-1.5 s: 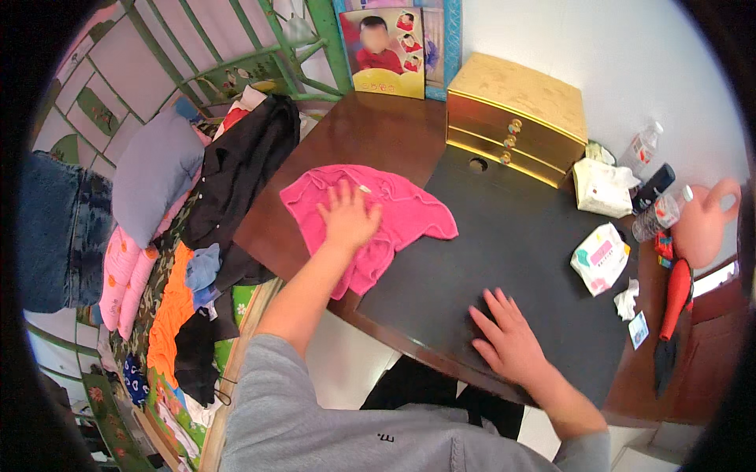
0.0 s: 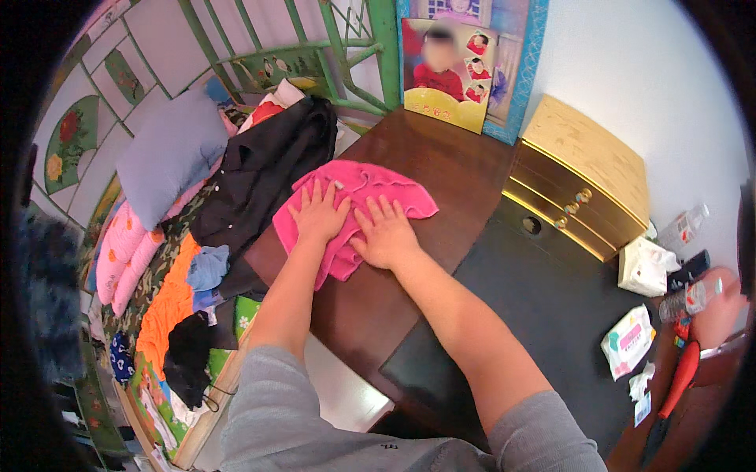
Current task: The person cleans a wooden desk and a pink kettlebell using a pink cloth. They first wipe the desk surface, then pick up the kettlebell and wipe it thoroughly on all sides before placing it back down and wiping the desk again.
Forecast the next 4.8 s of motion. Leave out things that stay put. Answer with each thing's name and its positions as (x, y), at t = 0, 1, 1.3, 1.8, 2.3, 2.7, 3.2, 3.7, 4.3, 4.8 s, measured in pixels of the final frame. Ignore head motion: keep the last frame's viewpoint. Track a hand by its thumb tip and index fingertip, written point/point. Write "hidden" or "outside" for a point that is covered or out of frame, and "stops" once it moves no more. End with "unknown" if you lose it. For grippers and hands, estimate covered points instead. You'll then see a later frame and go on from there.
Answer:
pink cloth: (352, 216) (541, 290) (550, 290) (530, 402) (565, 418) (512, 332) (519, 405) (575, 429) (609, 445) (609, 445)
crumpled white tissue: (641, 381) (641, 381) (641, 381) (641, 381) (641, 381) (641, 381) (641, 381) (641, 381) (624, 366) outside
left hand: (347, 201)/(330, 182) (553, 280)/(543, 243) (550, 276)/(545, 241) (513, 401)/(522, 365) (551, 444)/(572, 416) (499, 321)/(500, 281) (494, 409)/(507, 370) (547, 438)/(569, 408) (529, 419)/(553, 400) (544, 400)/(568, 382)
right hand: (353, 241)/(359, 210) (542, 330)/(559, 301) (535, 321)/(555, 294) (514, 450)/(522, 429) (544, 459)/(575, 432) (501, 341)/(518, 305) (496, 446)/(512, 417) (584, 441)/(587, 427) (618, 373)/(620, 370) outside

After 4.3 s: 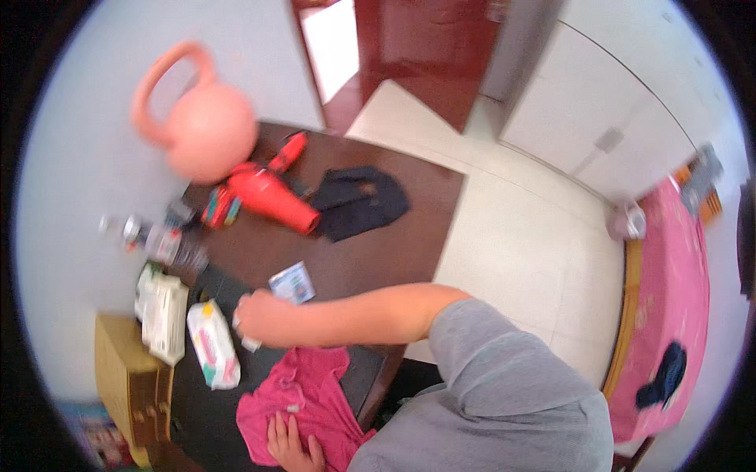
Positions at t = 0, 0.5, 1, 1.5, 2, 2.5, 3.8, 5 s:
crumpled white tissue: (247, 336) (517, 249) (488, 345) (675, 238) (634, 250) hidden hidden hidden
white wet wipes pack with colorful print: (214, 345) (214, 345) (214, 345) (214, 345) (214, 345) (214, 345) (206, 422) (99, 392)
left hand: (311, 436)/(291, 416) (291, 426)/(270, 407) (292, 429)/(270, 409) (285, 420)/(266, 399) (285, 437)/(265, 419) (312, 427)/(286, 411) (206, 456)/(226, 426) (138, 408)/(136, 399)
right hand: (258, 336)/(256, 331) (522, 255)/(522, 248) (493, 336)/(492, 336) (657, 245)/(653, 245) (448, 315)/(443, 317) (391, 371)/(385, 368) (224, 428)/(207, 423) (219, 342)/(192, 332)

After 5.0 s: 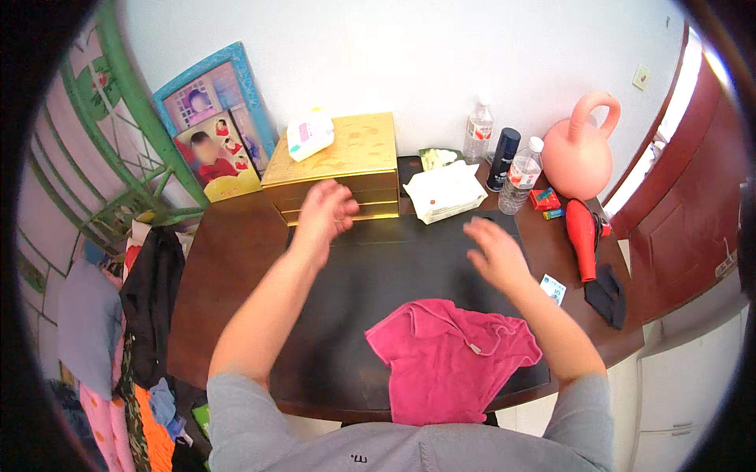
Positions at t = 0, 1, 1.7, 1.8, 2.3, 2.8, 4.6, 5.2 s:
pale yellow tissue pack: (445, 192) (393, 134) (357, 128) stops
clear plastic water bottle: (520, 177) (520, 177) (520, 177) (518, 173) (429, 213) (338, 273) (242, 240) (242, 240)
clear plastic water bottle: (477, 132) (477, 132) (477, 132) (477, 132) (477, 132) (471, 141) (267, 242) (267, 242)
left hand: (342, 189)/(337, 183) (376, 290)/(375, 276) (376, 298)/(373, 279) (376, 298)/(371, 279) (383, 291)/(357, 252) (341, 317)/(332, 284) (234, 255)/(227, 250) (214, 275)/(224, 268)
right hand: (473, 255)/(470, 228) (408, 147)/(433, 126) (521, 147)/(571, 138) (510, 165)/(550, 151) (429, 217)/(452, 177) (471, 106)/(470, 91) (370, 235)/(373, 229) (452, 168)/(458, 165)

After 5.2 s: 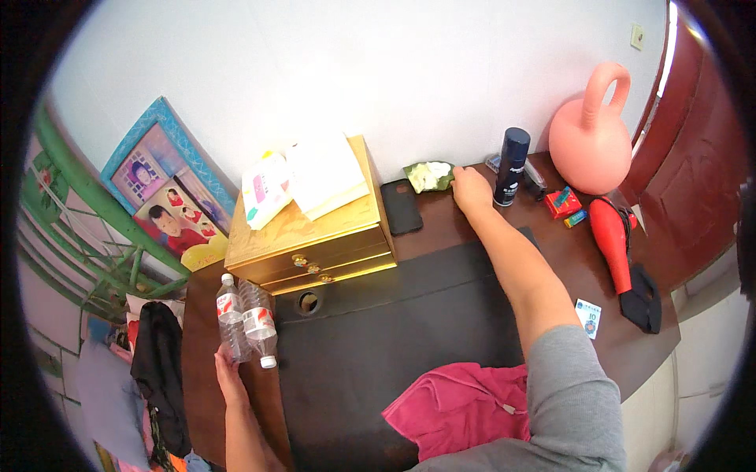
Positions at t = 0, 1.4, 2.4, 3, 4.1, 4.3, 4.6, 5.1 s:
green and white packet: (429, 177) (257, 186) stops
black phone case with colorful back: (400, 206) (400, 206) (521, 330) (545, 438) outside outside outside outside
brown wooden desk drawer: hidden hidden hidden hidden (331, 442) (331, 442) (317, 431) (321, 432)
left hand: (214, 355)/(225, 342) (223, 344)/(231, 334) (209, 335)/(217, 327) (517, 447)/(528, 427) outside outside/(348, 468) (307, 435)/(321, 425) (310, 431)/(327, 419)
right hand: (452, 184)/(458, 179) (311, 140)/(325, 131) (573, 322)/(567, 314) outside/(541, 466) outside outside outside outside

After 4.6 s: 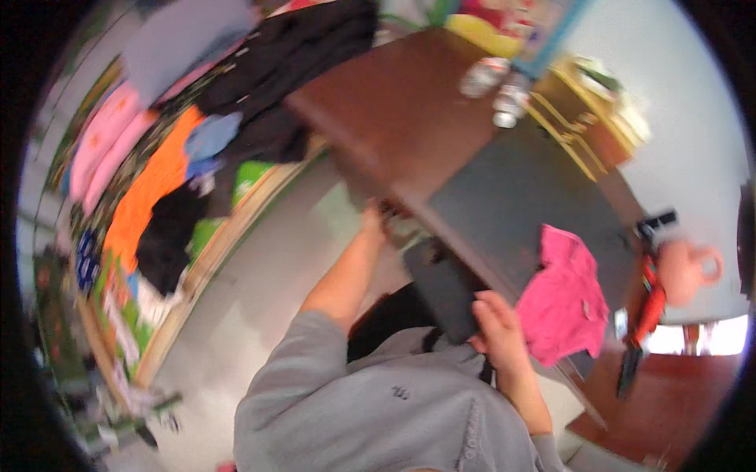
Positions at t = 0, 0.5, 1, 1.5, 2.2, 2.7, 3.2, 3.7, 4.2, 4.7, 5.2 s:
black phone case with colorful back: (446, 289) (399, 295) (417, 284) (368, 233) (367, 229) (353, 224) (358, 228) (351, 220) (336, 221) hidden hidden
brown wooden desk drawer: (376, 203) (361, 210) (338, 207) (320, 226) (321, 227) (321, 227) (321, 227) (321, 227) (320, 230) (385, 204) (385, 204)
left hand: (367, 197)/(383, 203) (355, 200)/(376, 208) (342, 222)/(360, 231) (328, 242)/(339, 249) (365, 258)/(356, 241) (349, 235)/(334, 232) (346, 224)/(341, 209) (345, 201)/(342, 186) (304, 210)/(315, 216) (447, 265)/(446, 260) (529, 307)/(540, 301)
right hand: (475, 302)/(469, 298) (425, 314)/(414, 309) (448, 301)/(440, 303) (402, 255)/(393, 257) (437, 305)/(425, 303) (454, 311)/(442, 309) (457, 312)/(447, 311) (459, 313)/(450, 312) (478, 341)/(471, 323) (603, 320)/(614, 310) (605, 324)/(609, 324)

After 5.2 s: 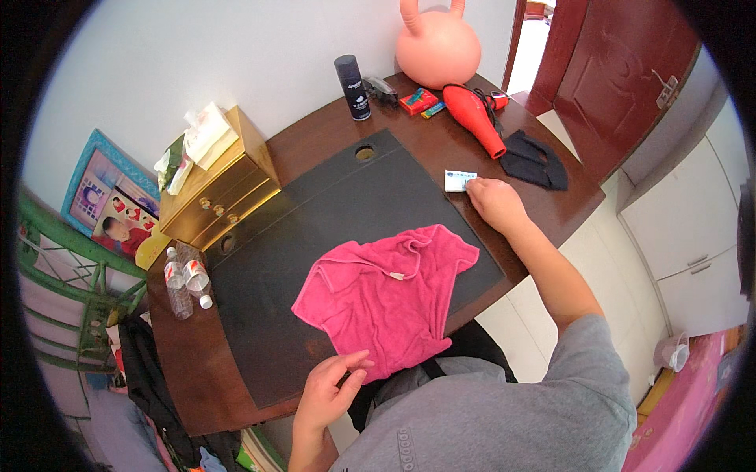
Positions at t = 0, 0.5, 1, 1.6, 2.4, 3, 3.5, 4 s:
folded blue ten-yuan banknote: (461, 182) (441, 189) (343, 367) (325, 390) (389, 318) (376, 268) (268, 180) (211, 191)
left hand: (361, 374)/(363, 354) (349, 381)/(351, 364) (317, 368)/(331, 344) (320, 387)/(316, 379) (217, 199)/(217, 211) (216, 200)/(222, 204) (216, 220)/(221, 225) (220, 218)/(229, 223)
right hand: (472, 196)/(475, 187) (459, 187)/(461, 188) (373, 343)/(367, 347) (348, 379)/(339, 374) (408, 313)/(403, 301) (393, 258)/(388, 251) (285, 163)/(281, 160) (224, 186)/(222, 181)

